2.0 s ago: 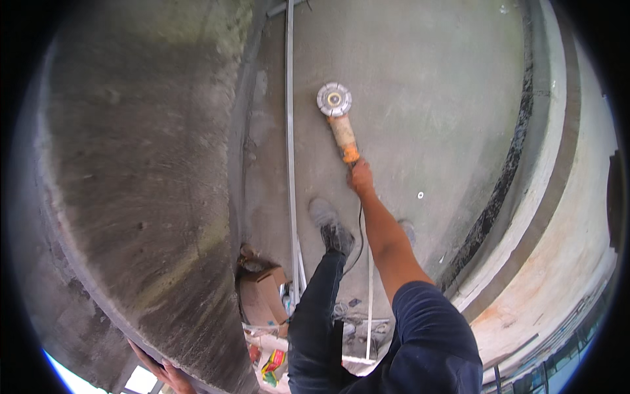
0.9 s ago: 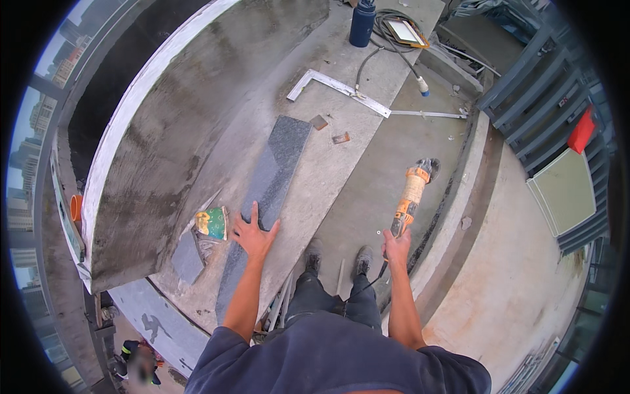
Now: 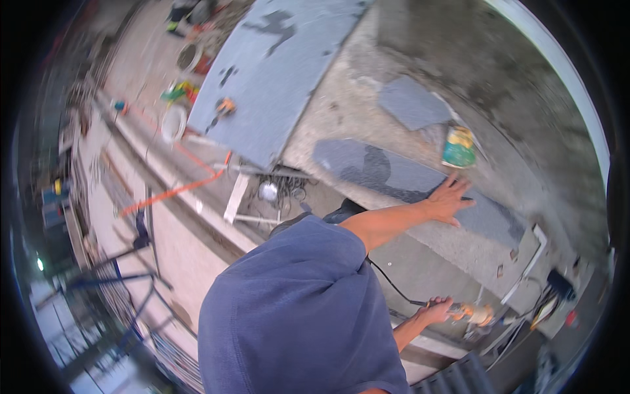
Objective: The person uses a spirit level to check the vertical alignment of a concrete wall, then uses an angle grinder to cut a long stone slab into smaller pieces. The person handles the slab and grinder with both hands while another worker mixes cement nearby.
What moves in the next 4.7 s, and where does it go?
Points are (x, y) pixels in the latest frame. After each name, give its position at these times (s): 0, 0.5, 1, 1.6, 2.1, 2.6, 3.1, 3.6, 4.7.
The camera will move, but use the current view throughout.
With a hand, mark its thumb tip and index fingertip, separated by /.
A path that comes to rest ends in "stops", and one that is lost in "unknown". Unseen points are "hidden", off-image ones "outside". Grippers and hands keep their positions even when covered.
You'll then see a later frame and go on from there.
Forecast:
orange angle grinder: (474, 314) (443, 306) (429, 302) (421, 278) (450, 293) (495, 266) (506, 227) stops
long dark grey stone slab: (418, 184) (418, 184) (418, 184) (418, 184) (418, 184) (444, 198) (439, 204) stops
left hand: (458, 223)/(475, 202) (329, 208)/(321, 195) (325, 199)/(330, 199) (261, 231)/(268, 232) (375, 210)/(386, 191) (398, 212)/(431, 186) (450, 227)/(477, 212) (460, 226)/(477, 213) (458, 225)/(478, 213)
right hand: (451, 297)/(448, 299) (426, 297)/(424, 299) (412, 301)/(411, 303) (399, 277)/(399, 280) (416, 281)/(419, 290) (458, 258)/(461, 269) (468, 223)/(472, 235) (473, 225)/(477, 237) (473, 223)/(474, 235)

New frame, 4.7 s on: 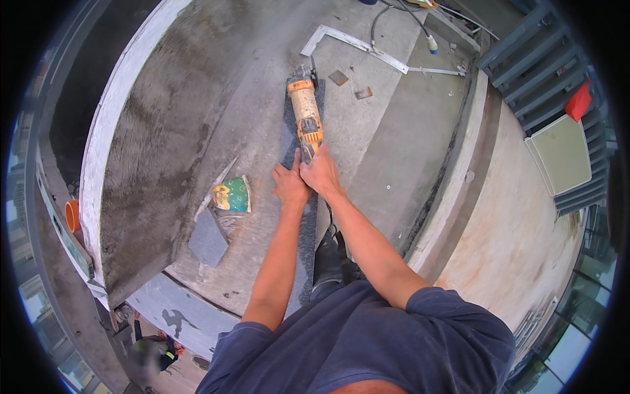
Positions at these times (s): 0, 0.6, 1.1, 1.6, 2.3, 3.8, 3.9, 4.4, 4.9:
orange angle grinder: (305, 109) (306, 102) (307, 112) (306, 108) (309, 112) (309, 114) (308, 113) (313, 120) (310, 115)
right hand: (304, 164)/(321, 153) (304, 154)/(324, 140) (307, 171)/(327, 156) (306, 160)/(322, 147) (312, 170)/(328, 154) (312, 170)/(327, 155) (312, 167)/(326, 153) (317, 178)/(333, 163) (315, 170)/(330, 155)

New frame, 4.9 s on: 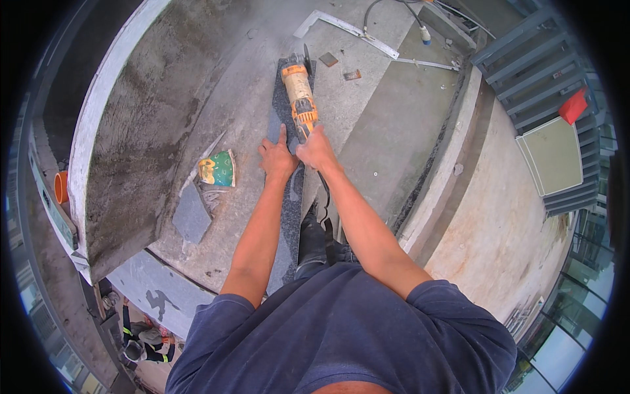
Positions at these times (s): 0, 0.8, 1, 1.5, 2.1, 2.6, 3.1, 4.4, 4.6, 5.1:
orange angle grinder: (298, 94) (302, 93) (298, 92) (303, 103) (301, 96) (304, 95) (303, 103) (306, 109) (306, 108) (304, 100)
right hand: (301, 147)/(316, 133) (303, 148)/(318, 136) (301, 146)/(317, 133) (304, 158)/(323, 144) (302, 151)/(319, 135) (303, 150)/(319, 138) (303, 158)/(322, 142) (308, 164)/(325, 149) (309, 164)/(326, 149) (304, 156)/(323, 140)

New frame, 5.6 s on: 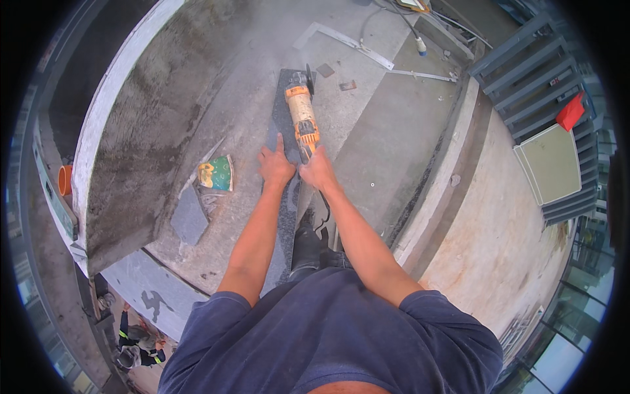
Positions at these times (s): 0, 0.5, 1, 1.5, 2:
orange angle grinder: (301, 113) (302, 113) (336, 117) (337, 124) (317, 123)
long dark grey stone slab: (285, 186) (283, 184) (281, 180) (264, 171) (254, 173)
left hand: (295, 165)/(278, 135) (296, 166)/(276, 136) (305, 169)/(274, 139) (269, 160)/(261, 144) (243, 139)/(234, 143)
right hand: (303, 165)/(319, 152) (301, 164)/(317, 151) (327, 175)/(344, 162) (330, 181)/(345, 170) (318, 179)/(333, 165)

